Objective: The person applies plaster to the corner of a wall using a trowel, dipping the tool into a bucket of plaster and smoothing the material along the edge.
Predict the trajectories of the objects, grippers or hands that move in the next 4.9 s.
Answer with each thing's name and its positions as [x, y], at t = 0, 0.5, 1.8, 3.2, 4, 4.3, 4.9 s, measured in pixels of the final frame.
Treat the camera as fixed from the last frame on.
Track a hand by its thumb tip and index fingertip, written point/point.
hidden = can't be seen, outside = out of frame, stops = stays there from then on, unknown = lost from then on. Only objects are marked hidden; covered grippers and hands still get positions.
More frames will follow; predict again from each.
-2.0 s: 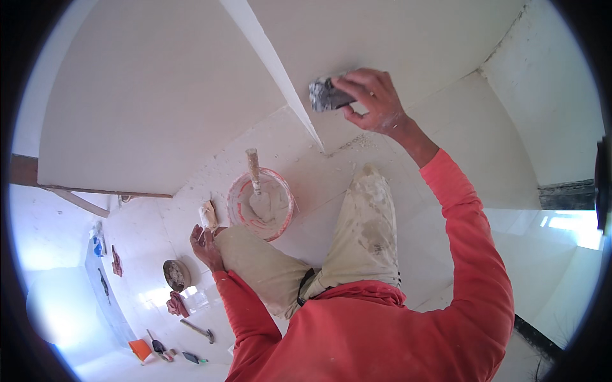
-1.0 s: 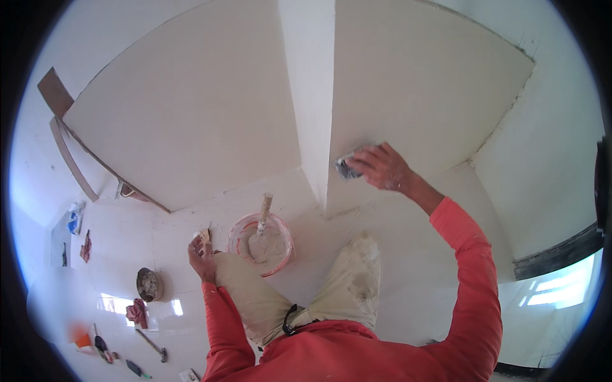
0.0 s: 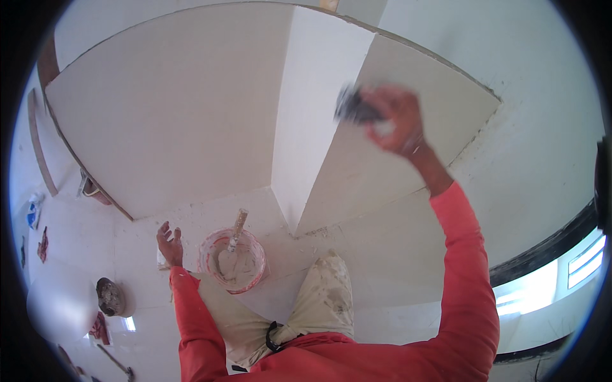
plaster-covered dark hand trowel: [360, 105] [374, 87] [332, 128] [357, 82] [399, 82] [363, 124] [386, 79]
left hand: [177, 229]/[166, 222] [185, 231]/[177, 227] [194, 222]/[187, 216] [190, 222]/[184, 217] [189, 224]/[185, 220] [190, 226]/[184, 221] [179, 228]/[173, 224]
right hand: [369, 128]/[362, 100] [378, 112]/[380, 78] [349, 143]/[348, 115] [359, 105]/[367, 73] [388, 82]/[424, 73] [351, 131]/[380, 114] [368, 97]/[400, 72]

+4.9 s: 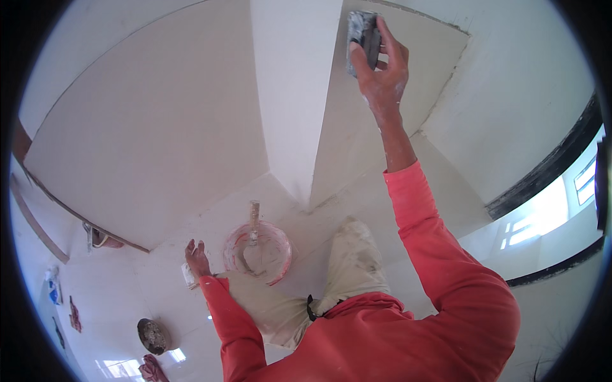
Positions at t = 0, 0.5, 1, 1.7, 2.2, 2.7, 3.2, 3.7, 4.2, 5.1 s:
plaster-covered dark hand trowel: [362, 42] [313, 217] [265, 259] [311, 222] [310, 209] [302, 200] [296, 185] [305, 191] [305, 170] [321, 190]
left hand: [200, 242]/[192, 240] [208, 280]/[196, 277] [211, 280]/[202, 277] [209, 278]/[200, 274] [203, 278]/[195, 275] [199, 278]/[195, 277] [197, 279]/[193, 278] [199, 278]/[197, 278] stops
right hand: [350, 62]/[374, 33] [308, 225]/[315, 205] [261, 260]/[263, 263] [320, 214]/[305, 215] [315, 210]/[317, 199] [301, 202]/[312, 192] [297, 193]/[312, 179] [307, 194]/[313, 182] [303, 183]/[320, 163] [315, 200]/[329, 180]

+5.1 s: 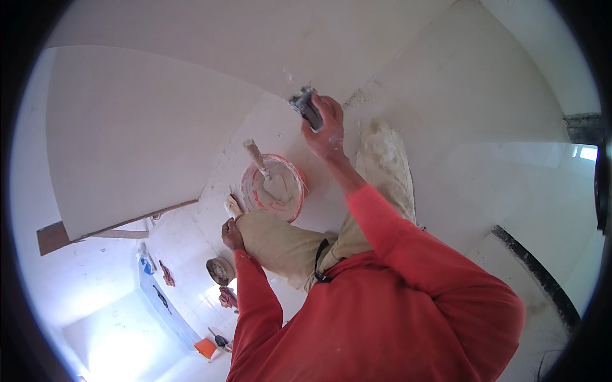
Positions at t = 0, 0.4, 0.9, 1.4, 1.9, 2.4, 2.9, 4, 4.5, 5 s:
plaster-covered dark hand trowel: [308, 108] [312, 102] [315, 109] [305, 120] [313, 120] [264, 122] [252, 102] [304, 98] [312, 98] [333, 128]
left hand: [230, 220]/[231, 219] [229, 219]/[229, 218] [229, 221]/[229, 221] [228, 220]/[229, 220] [228, 222]/[229, 221] [229, 221]/[229, 222] [230, 221]/[229, 221] [232, 237]/[232, 235] [233, 240]/[230, 238] [240, 226]/[232, 222]
right hand: [305, 121]/[313, 92] [313, 115]/[316, 87] [316, 118]/[322, 95] [300, 123]/[314, 111] [312, 121]/[319, 109] [256, 130]/[281, 103] [265, 118]/[260, 74] [321, 95]/[297, 91] [328, 102]/[306, 96] [338, 128]/[326, 114]

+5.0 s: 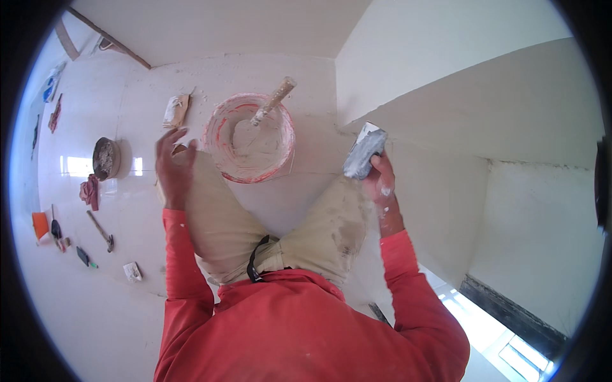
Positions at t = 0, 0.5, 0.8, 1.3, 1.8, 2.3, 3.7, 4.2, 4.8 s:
plaster-covered dark hand trowel: [364, 152] [356, 188] [351, 125] [344, 126] [364, 107] [350, 131] [356, 98] [337, 98] [341, 142]
left hand: [195, 143]/[189, 130] [347, 172]/[360, 153] [353, 131]/[345, 101] [351, 122]/[339, 110] [363, 120]/[354, 95] [346, 122]/[346, 122] [355, 73]/[358, 73] [332, 89]/[342, 65] [314, 132]/[315, 107]
right hand: [372, 158]/[368, 136] [371, 196]/[350, 181] [354, 222]/[375, 210] [345, 232]/[368, 217] [344, 233]/[366, 219] [344, 232]/[366, 218] [325, 170]/[346, 158] [356, 142]/[330, 135] [345, 155]/[343, 134]

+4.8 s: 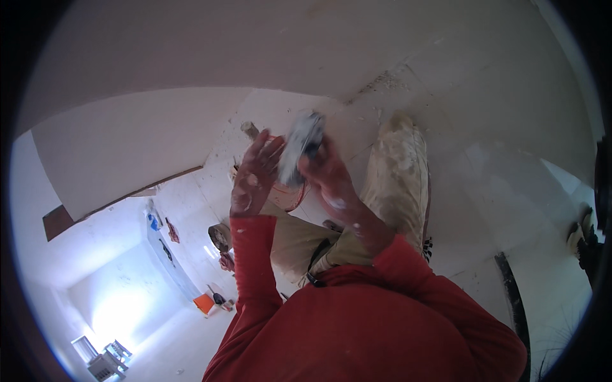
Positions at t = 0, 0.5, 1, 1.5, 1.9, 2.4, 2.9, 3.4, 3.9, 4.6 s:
plaster-covered dark hand trowel: [302, 148] [302, 100] [314, 98] [243, 83] [112, 140] [313, 100] [245, 159] [292, 169] [296, 184] [303, 168]
orange plaster bucket with stick: [285, 191] [285, 191] [285, 191] [285, 191] [285, 191] [285, 191] [285, 191] [283, 177] [292, 172] [281, 176]
left hand: [250, 181]/[265, 138] [215, 234]/[212, 226] [222, 221]/[217, 214] [215, 207]/[210, 202] [231, 204]/[224, 200] [244, 192]/[233, 189] [251, 172]/[237, 169] [242, 171]/[247, 171] [235, 178]/[255, 169] [229, 177]/[239, 173]
right hand: [304, 162]/[309, 132] [281, 108]/[309, 99] [296, 101]/[320, 91] [222, 129]/[270, 80] [144, 170]/[143, 114] [304, 104]/[324, 98] [248, 187]/[257, 138] [300, 174]/[299, 166] [297, 191]/[301, 188] [311, 161]/[299, 159]

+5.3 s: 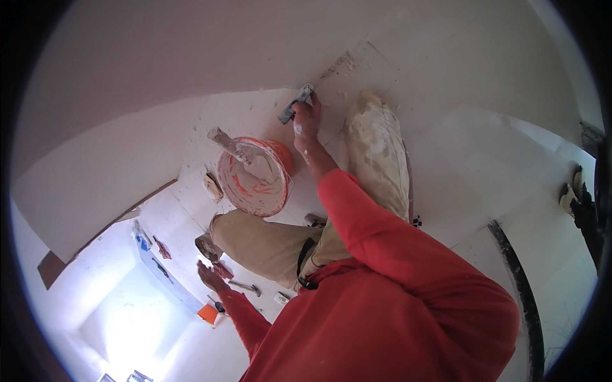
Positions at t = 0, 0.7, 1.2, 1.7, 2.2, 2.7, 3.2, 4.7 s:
plaster-covered dark hand trowel: [296, 103] [308, 92] [284, 94] [298, 93] [302, 104] [314, 90] [299, 97] [226, 96]
left hand: [197, 256]/[199, 254] [210, 246]/[212, 240] [214, 239]/[220, 230] [212, 239]/[217, 228] [212, 238]/[218, 227] stops
right hand: [298, 102]/[316, 91] [305, 96]/[316, 80] [276, 106]/[296, 87] [294, 99]/[309, 82] [299, 106]/[311, 90] [310, 92]/[321, 76] [291, 102]/[311, 84] [228, 118]/[253, 79]

